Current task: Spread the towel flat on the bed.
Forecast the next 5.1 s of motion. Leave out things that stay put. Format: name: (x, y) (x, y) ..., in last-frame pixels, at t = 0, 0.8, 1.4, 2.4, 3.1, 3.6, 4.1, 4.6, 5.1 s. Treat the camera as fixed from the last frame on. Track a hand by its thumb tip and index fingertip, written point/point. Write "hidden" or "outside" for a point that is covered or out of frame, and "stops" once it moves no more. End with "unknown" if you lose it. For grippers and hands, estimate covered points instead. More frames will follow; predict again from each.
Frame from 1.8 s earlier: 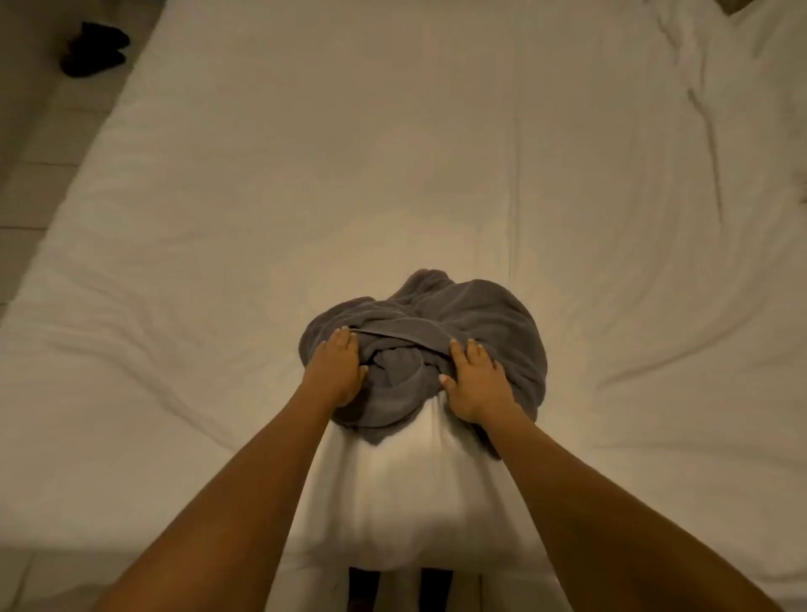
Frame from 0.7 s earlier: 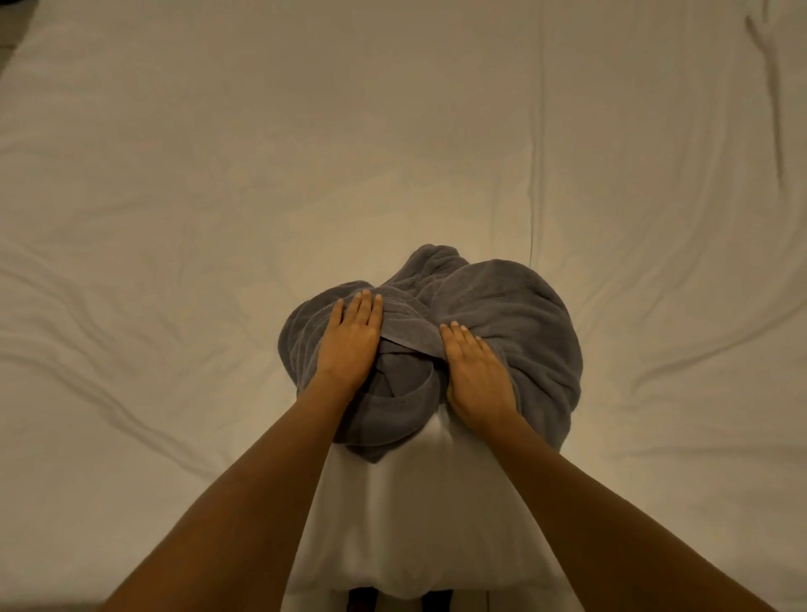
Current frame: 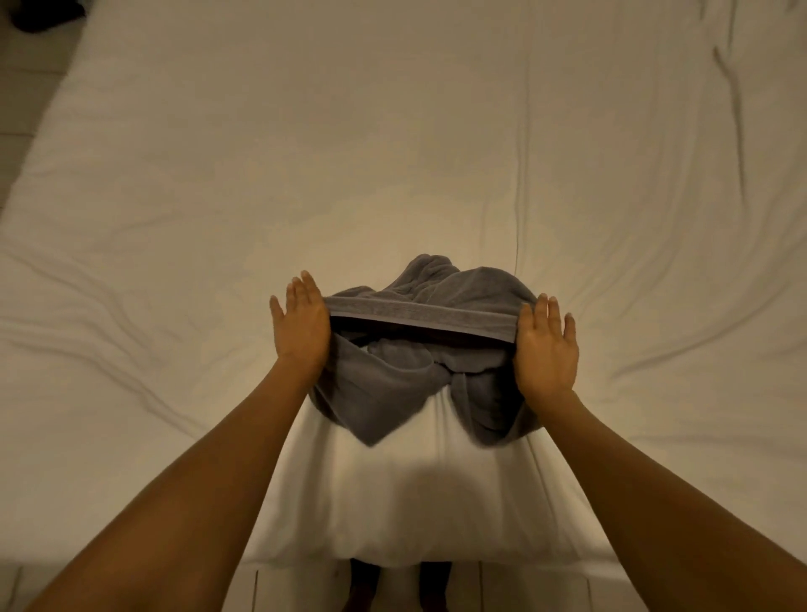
gray towel: (425, 347) (419, 354) (454, 363) (482, 234) (465, 375) (447, 388) (553, 103) outside (492, 261)
left hand: (311, 311)/(300, 273) (228, 366)/(215, 332) (278, 271)/(269, 198) outside (253, 297)/(277, 215) (332, 388)/(340, 335) unknown
right hand: (524, 335)/(532, 300) (577, 397)/(583, 369) (693, 286)/(689, 242) outside (755, 381)/(723, 302) (624, 438)/(604, 382) outside unknown

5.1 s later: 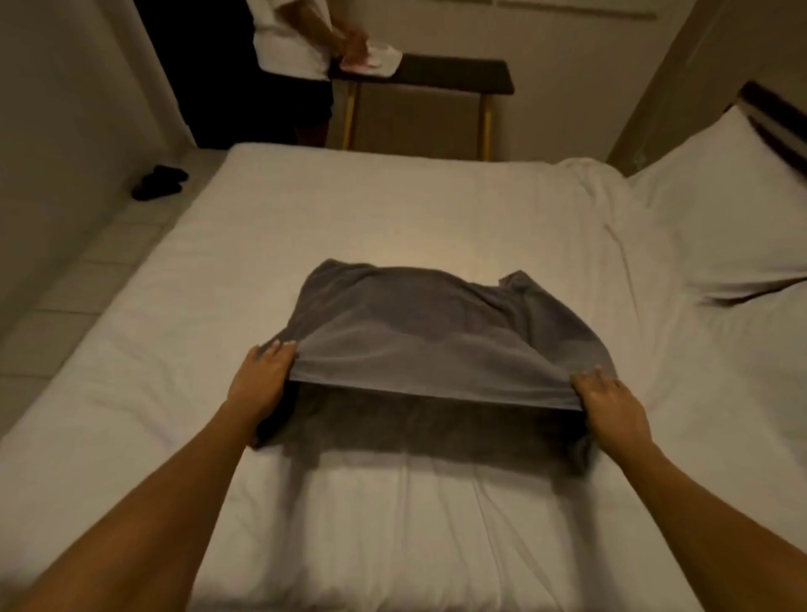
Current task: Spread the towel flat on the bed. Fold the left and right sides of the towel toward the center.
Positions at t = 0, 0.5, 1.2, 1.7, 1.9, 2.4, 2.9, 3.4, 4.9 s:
gray towel: (429, 347) (416, 383) (418, 388) (417, 430) (413, 439) (407, 442) (407, 442) (407, 442) (465, 420)
left hand: (280, 366)/(289, 337) (294, 477)/(303, 449) (297, 504)/(305, 472) (261, 592)/(278, 547) (261, 600)/(276, 554) (364, 582)/(360, 541) (450, 518)/(443, 486) (538, 466)/(526, 438) (606, 457)/(612, 459)
right hand: (587, 410)/(581, 372) (528, 520)/(523, 490) (529, 542)/(523, 502) outside/(529, 565) outside/(527, 581) outside/(485, 572) (539, 533)/(549, 508) (591, 487)/(601, 475) (691, 593)/(696, 574)

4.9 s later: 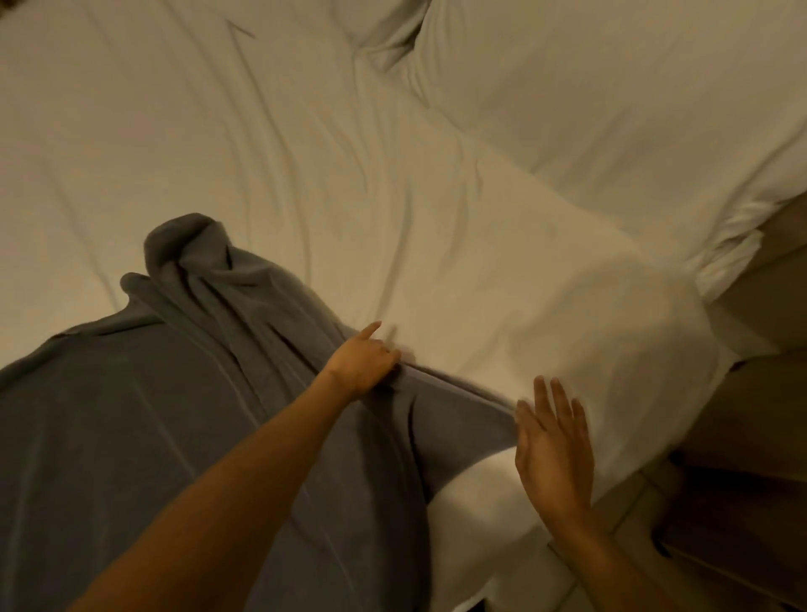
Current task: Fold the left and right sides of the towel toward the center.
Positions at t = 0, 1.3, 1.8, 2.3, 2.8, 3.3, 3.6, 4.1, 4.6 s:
gray towel: (164, 492) (329, 400) (305, 387) (292, 386) (286, 403) (280, 428) (283, 438) (272, 445) (266, 427)
left hand: (379, 357)/(392, 347) (430, 227)/(429, 227) (452, 272)/(441, 234) (315, 226)/(304, 204) (288, 238)/(291, 217) (265, 286)/(259, 254) (258, 324)/(254, 291) (255, 308)/(246, 280) (236, 260)/(244, 259)
right hand: (531, 440)/(526, 413) (587, 377)/(606, 351) (555, 374)/(569, 351) (435, 270)/(440, 238) (369, 232)/(372, 219) (386, 280)/(371, 257) (366, 295)/(370, 275) (297, 274)/(311, 275) (321, 205)/(326, 205)

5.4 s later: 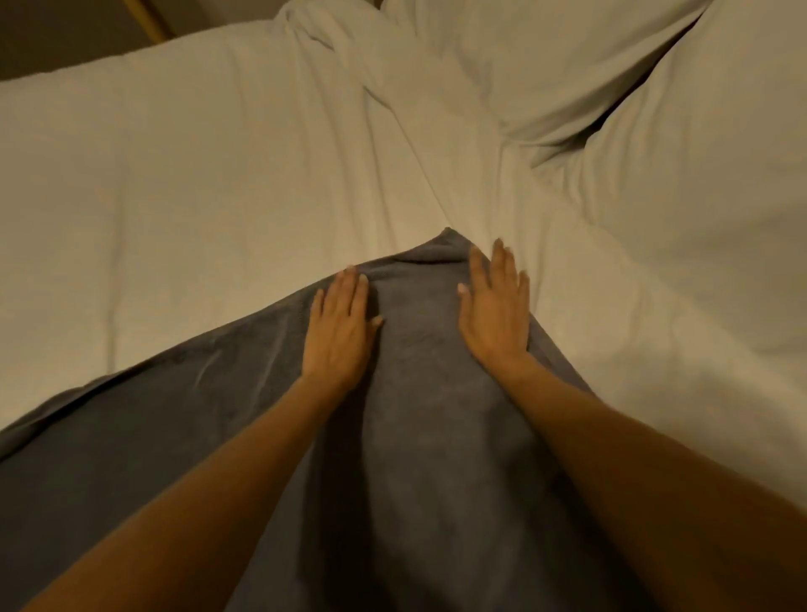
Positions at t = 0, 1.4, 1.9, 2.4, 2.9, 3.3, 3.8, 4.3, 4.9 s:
gray towel: (296, 517) (296, 517) (296, 517) (296, 517) (296, 517) (311, 561) (371, 533) (365, 539) (371, 532)
left hand: (380, 312)/(360, 270) outside/(193, 581) outside outside outside outside outside outside outside
right hand: (464, 282)/(479, 248) outside/(310, 538) outside outside unknown

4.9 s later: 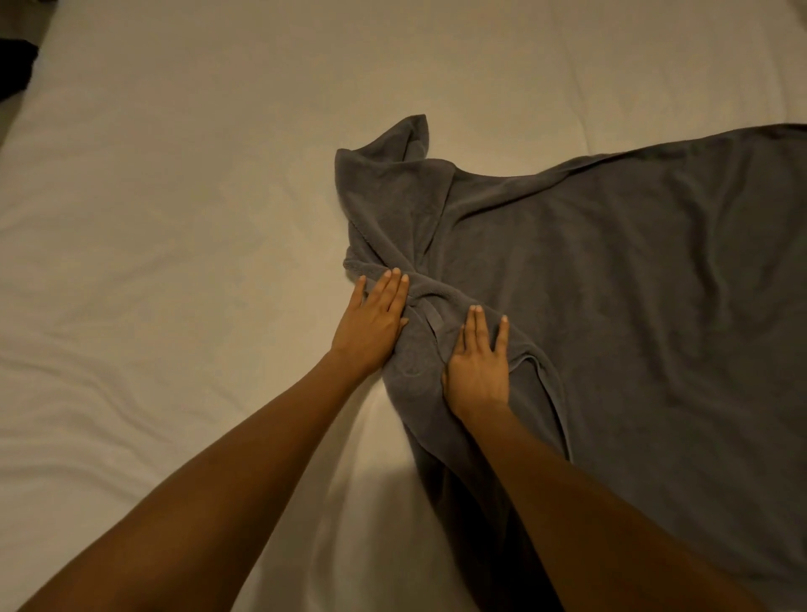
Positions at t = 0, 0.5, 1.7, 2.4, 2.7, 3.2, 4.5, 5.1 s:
gray towel: (618, 353) (620, 351) (611, 354) (614, 359) (609, 346) (611, 349) (537, 383) (523, 366)
left hand: (407, 313)/(403, 271) (412, 315)/(407, 276) (403, 247)/(407, 195) (386, 208)/(391, 156) (337, 211)/(343, 156) (301, 270)/(317, 226) (35, 295)/(77, 264) (66, 336)/(103, 305)
right hand: (436, 365)/(464, 322) (462, 352)/(467, 358) (567, 405)/(560, 381) (629, 391)/(625, 361) (623, 389)/(617, 361) (488, 479)/(487, 440) outside/(60, 600) (18, 581)/(87, 529)

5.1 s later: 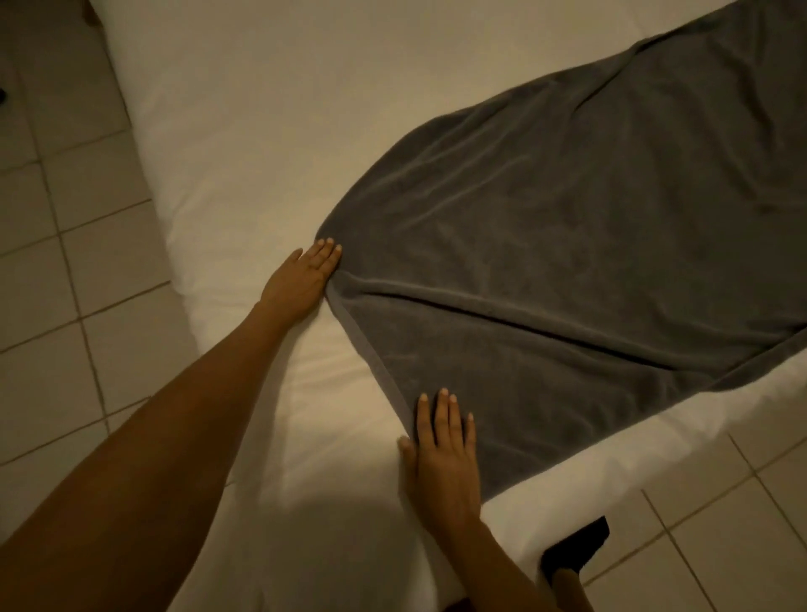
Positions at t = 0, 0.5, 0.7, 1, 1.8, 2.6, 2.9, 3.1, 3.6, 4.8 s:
gray towel: (618, 233) (583, 232) (579, 236) (601, 224) (578, 238) (637, 198) (708, 172) (752, 163) outside outside
left hand: (321, 272)/(337, 241) (329, 238)/(346, 208) (328, 221)/(340, 189) (372, 171)/(377, 144) (303, 200)/(316, 163) (340, 162)/(354, 136) (387, 120)/(403, 78) (434, 83)/(461, 35) outside outside
right hand: (402, 435)/(425, 393) (366, 275)/(375, 246) (383, 283)/(387, 256) (399, 324)/(403, 299) (386, 370)/(385, 338) (478, 405)/(478, 396) (592, 353)/(579, 357) (621, 364)/(634, 330) outside outside

